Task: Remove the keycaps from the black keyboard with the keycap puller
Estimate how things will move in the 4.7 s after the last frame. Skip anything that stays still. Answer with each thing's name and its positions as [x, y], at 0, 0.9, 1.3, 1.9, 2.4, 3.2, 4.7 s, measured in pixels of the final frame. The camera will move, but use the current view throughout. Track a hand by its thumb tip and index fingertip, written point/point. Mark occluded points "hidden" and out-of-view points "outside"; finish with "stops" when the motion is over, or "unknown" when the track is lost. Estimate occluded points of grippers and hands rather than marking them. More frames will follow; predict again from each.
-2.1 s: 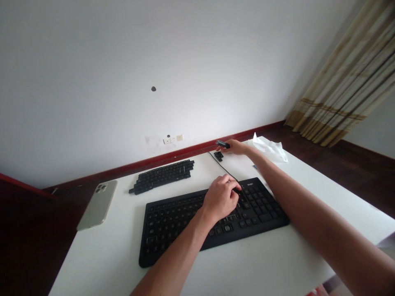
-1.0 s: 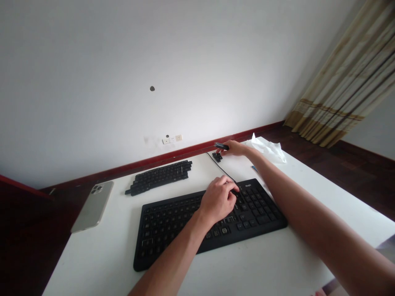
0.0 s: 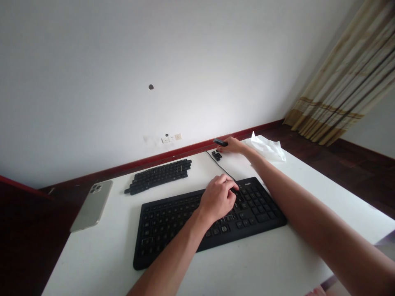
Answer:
right hand: [218, 150]/[221, 150] [217, 149]/[217, 147] [217, 150]/[217, 148] [220, 154]/[219, 150] [221, 159]/[222, 152] stops

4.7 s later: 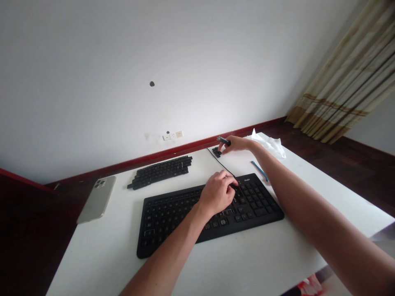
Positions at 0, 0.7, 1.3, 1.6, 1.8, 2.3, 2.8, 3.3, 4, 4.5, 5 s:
black keycap puller tool: [224, 141] [222, 142] [228, 134] [232, 114] [243, 125] [282, 181] [270, 182] [274, 185] [266, 180] [259, 188] [271, 210]
left hand: [229, 186]/[238, 187] [229, 187]/[238, 187] [229, 187]/[238, 187] [228, 187]/[238, 187] [228, 187]/[238, 187] [234, 190]/[241, 198] [237, 197]/[242, 207] [233, 193]/[242, 200] [231, 191]/[239, 199] [231, 193]/[240, 201] [240, 201]/[244, 194]
right hand: [222, 155]/[218, 151] [221, 155]/[217, 151] [221, 143]/[221, 142] [221, 121]/[228, 127] [228, 127]/[239, 140] [272, 168]/[271, 189] [254, 173]/[259, 192] [254, 174]/[264, 194] [245, 174]/[257, 191] [237, 186]/[250, 200] [246, 196]/[256, 213]

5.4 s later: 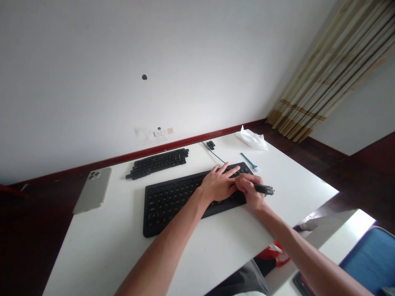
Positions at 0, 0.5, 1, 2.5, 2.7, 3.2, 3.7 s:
black keycap puller tool: [259, 188] [263, 191] [262, 187] [239, 179] [236, 170] [228, 140] [221, 143]
black keycap: hidden hidden hidden [230, 169] [228, 165] [221, 146] [217, 148]
left hand: [238, 187]/[242, 181] [239, 187]/[244, 180] [240, 185]/[245, 178] [234, 165]/[232, 166] [231, 160]/[230, 163] [223, 156]/[221, 157] [226, 159]/[226, 160]
right hand: [241, 179]/[247, 192] [244, 179]/[249, 193] [243, 176]/[248, 190] [236, 177]/[232, 171] [235, 172]/[229, 167] [223, 146]/[223, 145] [218, 148]/[219, 148]

